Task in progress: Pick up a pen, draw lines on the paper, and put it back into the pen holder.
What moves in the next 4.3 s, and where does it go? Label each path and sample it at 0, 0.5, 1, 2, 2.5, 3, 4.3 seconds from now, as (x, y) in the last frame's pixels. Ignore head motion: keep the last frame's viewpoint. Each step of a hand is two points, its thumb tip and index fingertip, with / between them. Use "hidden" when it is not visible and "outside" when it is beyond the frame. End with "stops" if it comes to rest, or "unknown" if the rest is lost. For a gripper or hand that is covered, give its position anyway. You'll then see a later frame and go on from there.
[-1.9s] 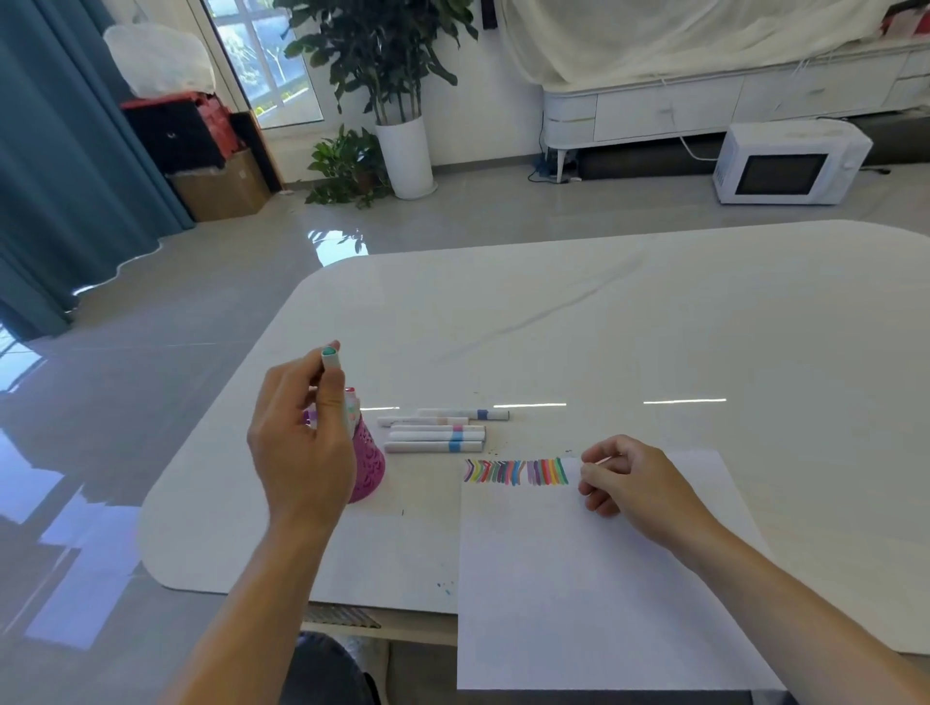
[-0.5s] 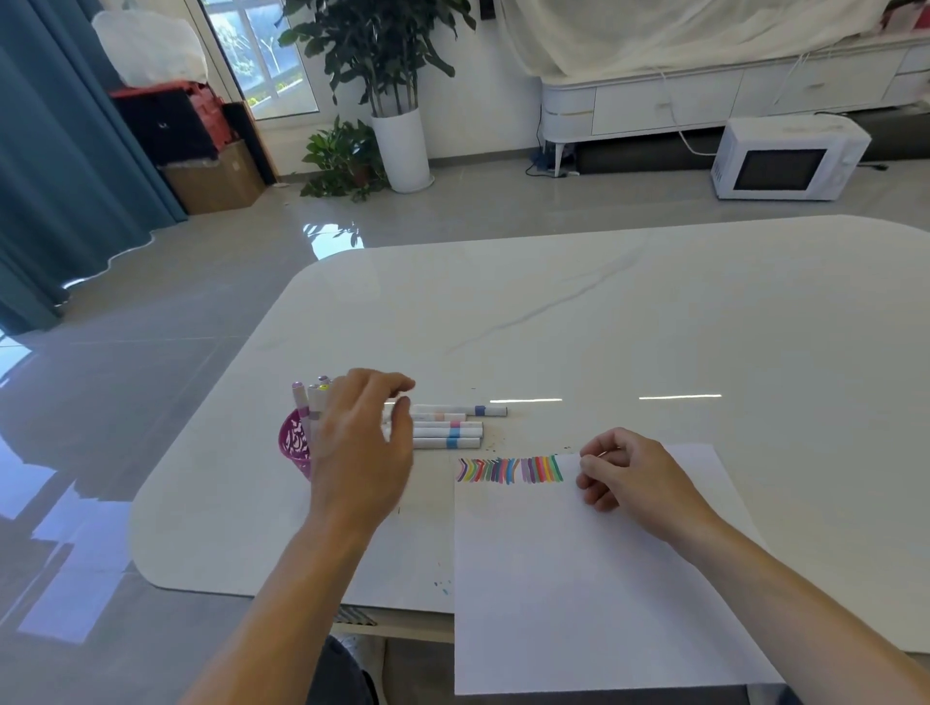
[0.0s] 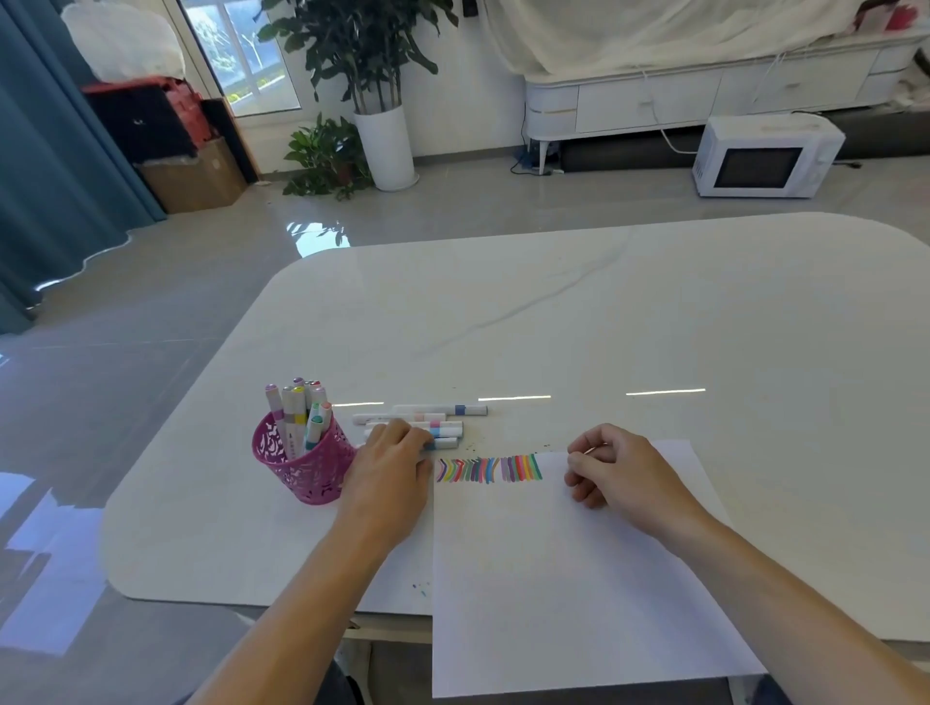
white marker with blue band: (439, 443) (434, 443) (477, 409) (554, 475) (561, 446) (570, 472) (585, 462)
left hand: (425, 456)/(429, 442) (423, 447)/(424, 444) (475, 422)/(497, 378) (498, 474)/(524, 471) (507, 477)/(514, 462) (509, 486)/(517, 467) (510, 492)/(518, 472)
right hand: (577, 459)/(574, 459) (577, 464)/(574, 465) (565, 465)/(562, 461) (528, 471)/(584, 498) (569, 443)/(561, 467) (576, 440)/(544, 440) (558, 463)/(566, 461)

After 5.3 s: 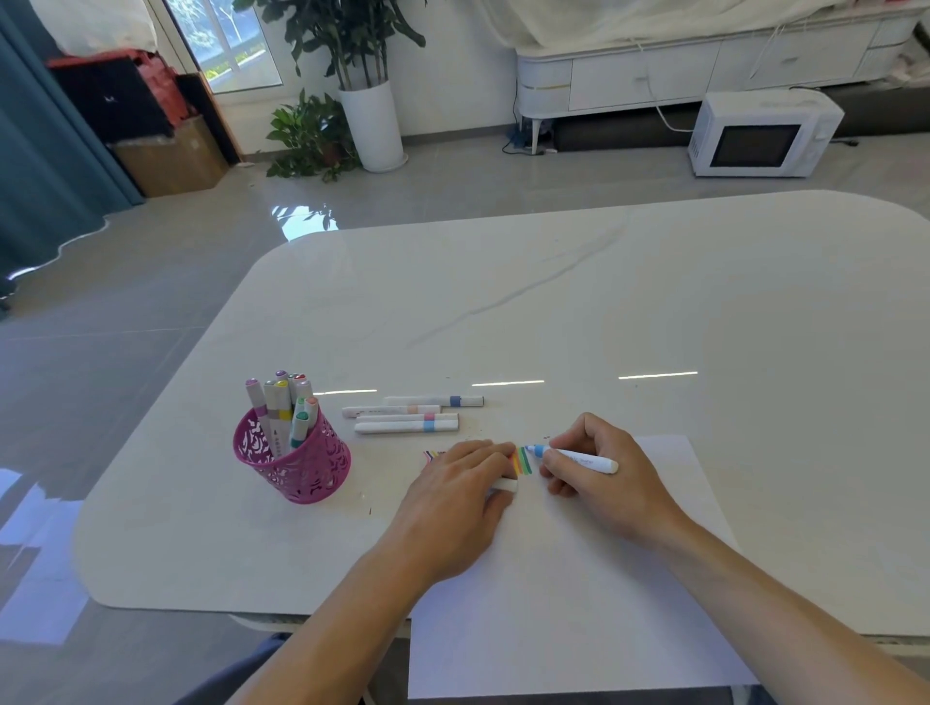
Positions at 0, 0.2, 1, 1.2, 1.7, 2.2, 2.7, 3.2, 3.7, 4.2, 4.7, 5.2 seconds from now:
white marker with blue band: (577, 458) (577, 458) (584, 461) (586, 463) (589, 463) (600, 436) (587, 419) (567, 429) (565, 435) (407, 424) (242, 383) (273, 408)
left hand: (507, 487)/(515, 472) (508, 485)/(516, 464) (510, 484)/(516, 473) (511, 483)/(516, 473) (510, 485)/(515, 476) (496, 448)/(502, 433) (495, 447)/(513, 440) (497, 450)/(518, 462) (498, 448)/(517, 459) (400, 387)/(407, 377) (242, 373)/(250, 348) (275, 406)/(276, 391)
right hand: (550, 456)/(562, 459) (549, 456)/(561, 458) (555, 465)/(568, 467) (558, 466)/(572, 469) (564, 465)/(578, 469) (567, 434)/(572, 432) (575, 406)/(566, 422) (557, 422)/(553, 436) (557, 428)/(549, 437) (582, 447)/(578, 454) (573, 467)/(569, 475) (573, 468)/(568, 471)

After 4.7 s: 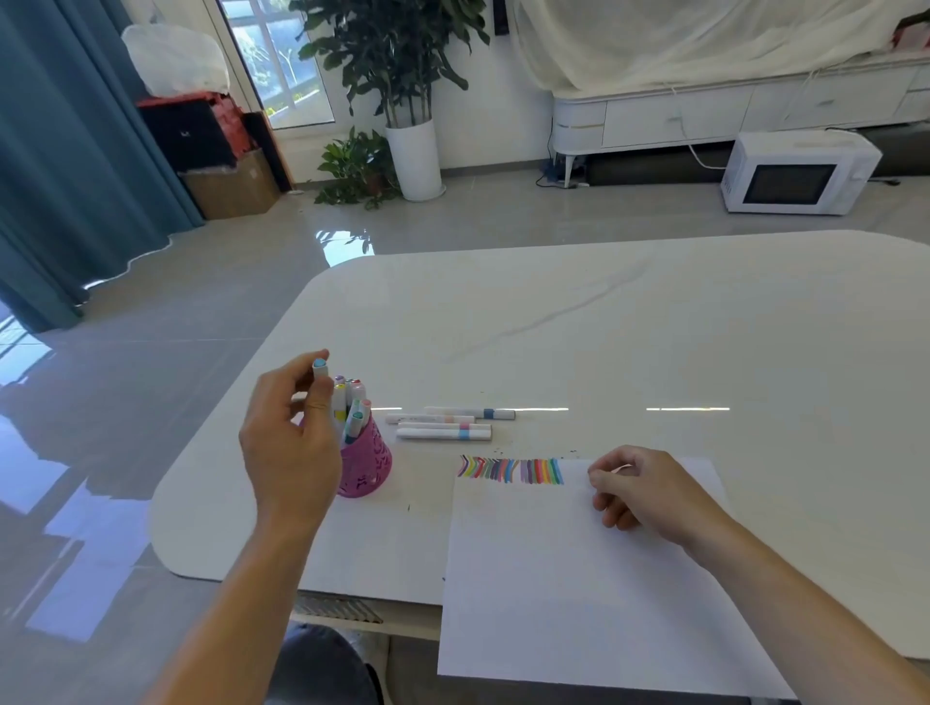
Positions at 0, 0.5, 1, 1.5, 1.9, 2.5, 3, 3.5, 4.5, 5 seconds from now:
white marker with blue band: (318, 381) (335, 406) hidden hidden hidden hidden hidden hidden hidden hidden
white marker with light blue band: (445, 433) (445, 433) (445, 433) (471, 435) (471, 448) (503, 405) (564, 465) (575, 494) (581, 476) (591, 450)
left hand: (320, 372)/(325, 352) (337, 405)/(339, 391) (353, 389)/(363, 373) (456, 444)/(468, 420) (453, 450)/(459, 445) (491, 417)/(505, 376) (540, 451)/(548, 440) (542, 485)/(549, 496) (519, 469)/(545, 475) (529, 479)/(534, 462)
right hand: (598, 477)/(594, 484) (597, 478)/(593, 481) (598, 476)/(595, 480) (609, 472)/(606, 476) (611, 476)/(608, 480) (596, 479)/(592, 485) (558, 465)/(561, 477) (551, 486)/(603, 511) (548, 465)/(616, 503) (601, 459)/(573, 430)

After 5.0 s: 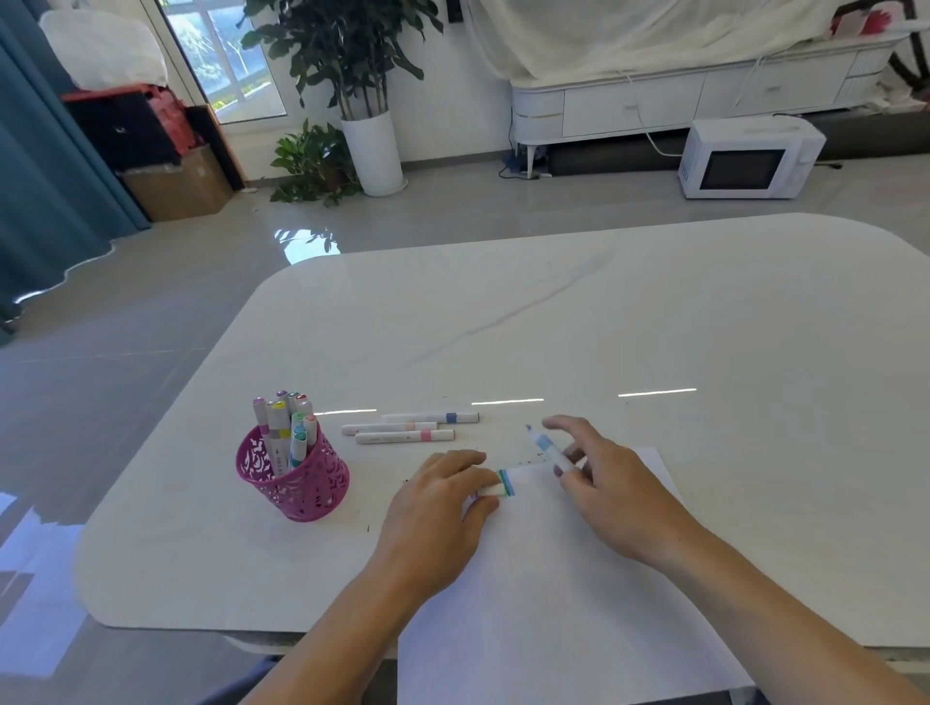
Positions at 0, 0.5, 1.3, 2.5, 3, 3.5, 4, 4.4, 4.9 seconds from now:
white marker with light blue band: (557, 455) (566, 471) (564, 471) (569, 475) (574, 473) (592, 449) (581, 428) (561, 437) (558, 443)
left hand: (494, 490)/(499, 470) (503, 510)/(514, 494) (506, 513)/(512, 499) (504, 509)/(515, 500) (504, 510)/(513, 499) (502, 489)/(508, 473) (490, 467)/(507, 459) (503, 462)/(517, 453) (495, 460)/(513, 466)
right hand: (567, 463)/(537, 434) (525, 460)/(532, 464) (540, 470)/(553, 472) (542, 479)/(563, 480) (545, 476)/(567, 482) (562, 448)/(567, 448) (571, 419)/(568, 433) (551, 429)/(552, 441) (548, 439)/(549, 452)

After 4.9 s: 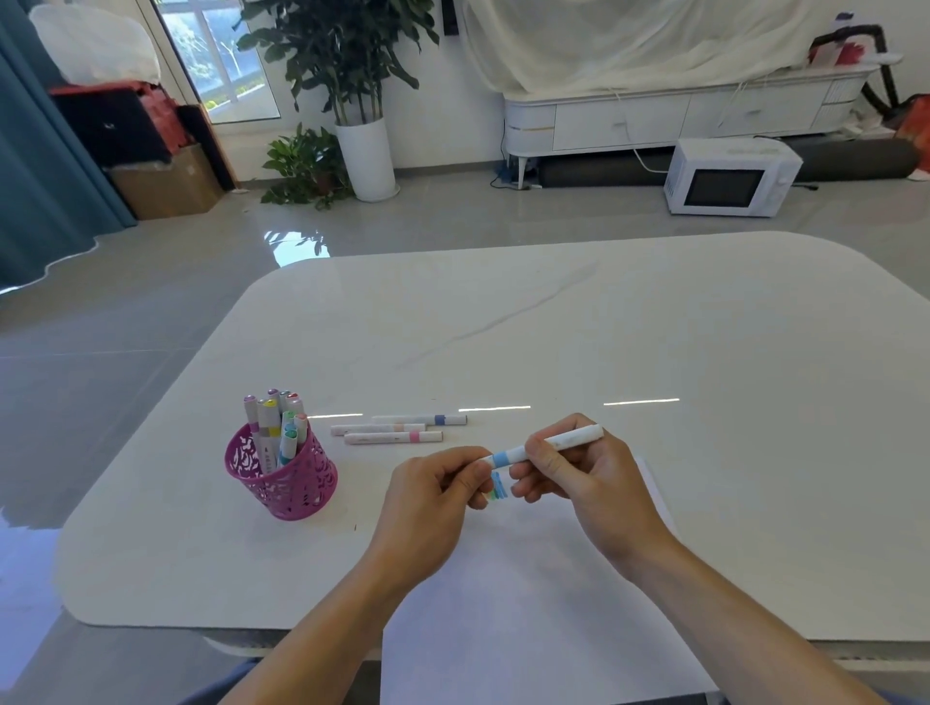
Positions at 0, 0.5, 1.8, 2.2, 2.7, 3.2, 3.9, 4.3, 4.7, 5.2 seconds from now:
white marker with light blue band: (543, 445) (501, 430) (283, 421) (291, 431) (294, 438) stops
white marker with pink band: (394, 436) (394, 436) (394, 436) (394, 436) (394, 436) (413, 438) (416, 427) (484, 437) (495, 466) (522, 473)
left hand: (482, 460)/(499, 466) (453, 444)/(460, 429) (273, 431)/(276, 408) (286, 432)/(279, 411) (398, 458)/(404, 433) (395, 448)/(407, 432) (404, 431)/(412, 428) (487, 448)/(492, 434) (499, 462)/(484, 390) (501, 468)/(497, 468)
right hand: (533, 440)/(534, 453) (526, 435)/(531, 432) (541, 468)/(543, 451) (540, 472)/(542, 453) (547, 455)/(543, 459) (549, 456)/(544, 465) (552, 447)/(543, 467) (520, 445)/(512, 452) (505, 469)/(495, 460) (521, 481)/(514, 481)

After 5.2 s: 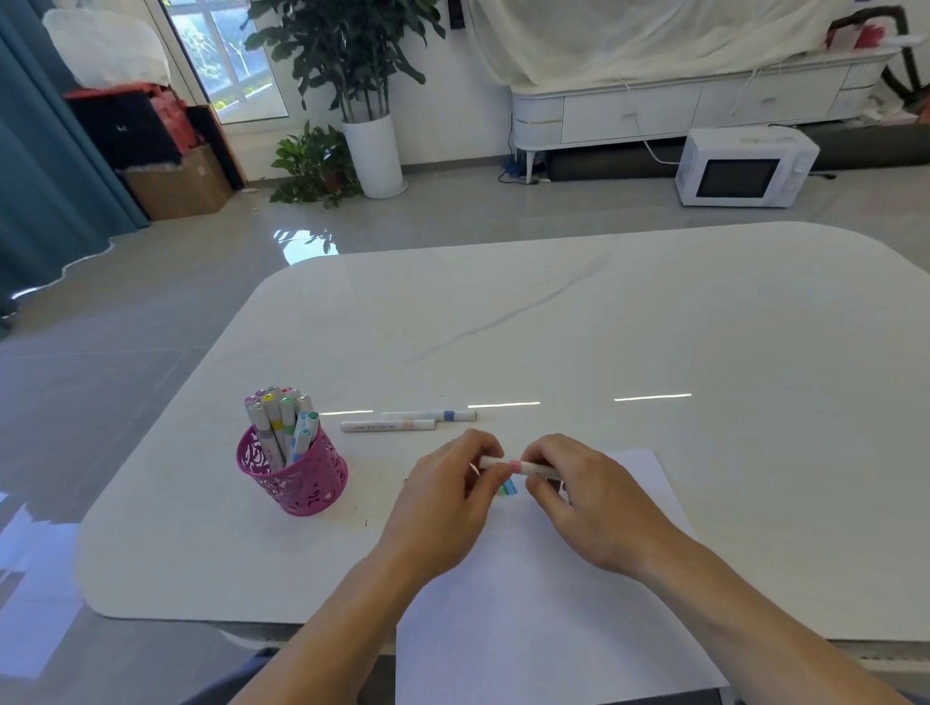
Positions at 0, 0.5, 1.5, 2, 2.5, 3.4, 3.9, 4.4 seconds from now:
white marker with pink band: (532, 468) (531, 489) (556, 457) (559, 463) (558, 469) (564, 473) (573, 465) (580, 425)
left hand: (511, 463)/(506, 464) (498, 481)/(516, 486) (503, 506)/(513, 488) (502, 512)/(517, 495) (502, 512)/(515, 497) (504, 509)/(517, 494) (502, 511)/(512, 500) (488, 457)/(497, 445)
right hand: (531, 477)/(524, 477) (513, 486)/(545, 502) (553, 440)/(529, 449) (535, 456)/(536, 453) (537, 467)/(551, 474) (535, 476)/(562, 481) (549, 468)/(573, 476) (552, 425)/(557, 426)

